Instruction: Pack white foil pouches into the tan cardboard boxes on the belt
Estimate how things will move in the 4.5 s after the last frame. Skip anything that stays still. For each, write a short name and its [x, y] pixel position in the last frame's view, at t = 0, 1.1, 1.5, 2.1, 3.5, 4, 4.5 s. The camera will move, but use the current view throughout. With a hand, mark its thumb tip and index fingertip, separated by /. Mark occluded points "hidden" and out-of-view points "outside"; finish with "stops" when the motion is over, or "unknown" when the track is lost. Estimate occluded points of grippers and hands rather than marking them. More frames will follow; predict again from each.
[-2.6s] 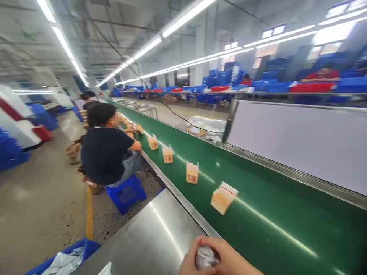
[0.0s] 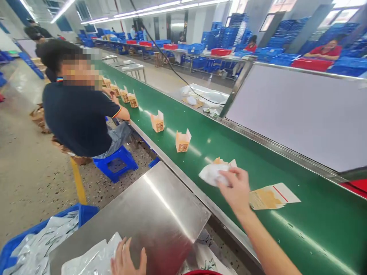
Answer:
white foil pouch: hidden [109, 263] [119, 250] [180, 208] hidden hidden hidden
white foil pouch: hidden [80, 269] [80, 269] [80, 269] [80, 269] [119, 225] [210, 219]
left hand: [140, 247]/[131, 237] [123, 271]/[113, 265] [119, 254]/[108, 250] [180, 219]/[174, 213] [158, 230]/[148, 218] [120, 233]/[118, 223] unknown

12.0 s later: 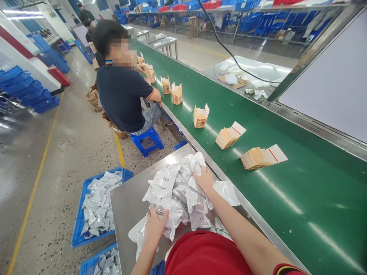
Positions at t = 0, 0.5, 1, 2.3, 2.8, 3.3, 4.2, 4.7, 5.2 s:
pile of white foil pouches: [179, 194] [183, 197] [187, 193] hidden [171, 191] stops
tan cardboard box: [260, 157] [260, 157] [260, 157] [292, 197] outside outside hidden hidden hidden
tan cardboard box: [229, 137] [229, 137] [229, 137] [229, 137] [229, 137] [229, 137] [255, 198] hidden hidden
white foil pouch: hidden hidden hidden hidden [201, 184] [201, 184] [273, 197] hidden hidden
left hand: [166, 209]/[153, 205] [205, 222]/[207, 205] [201, 211]/[210, 205] [294, 205]/[289, 184] [272, 235]/[264, 213] [203, 214]/[202, 208] [277, 216]/[266, 187] [248, 225]/[246, 204] [186, 223]/[190, 215]
right hand: [196, 173]/[200, 166] [205, 167]/[207, 160] [218, 193]/[219, 181] [300, 218]/[298, 198] outside unknown

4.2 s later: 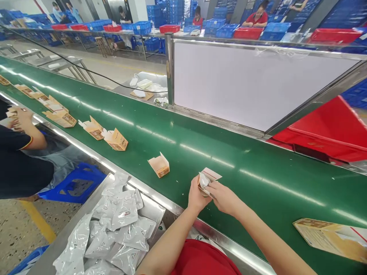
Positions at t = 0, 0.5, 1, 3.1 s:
left hand: [212, 197]/[199, 176] [193, 221]/[190, 201] [140, 260]/[144, 247] [97, 236]/[101, 227]

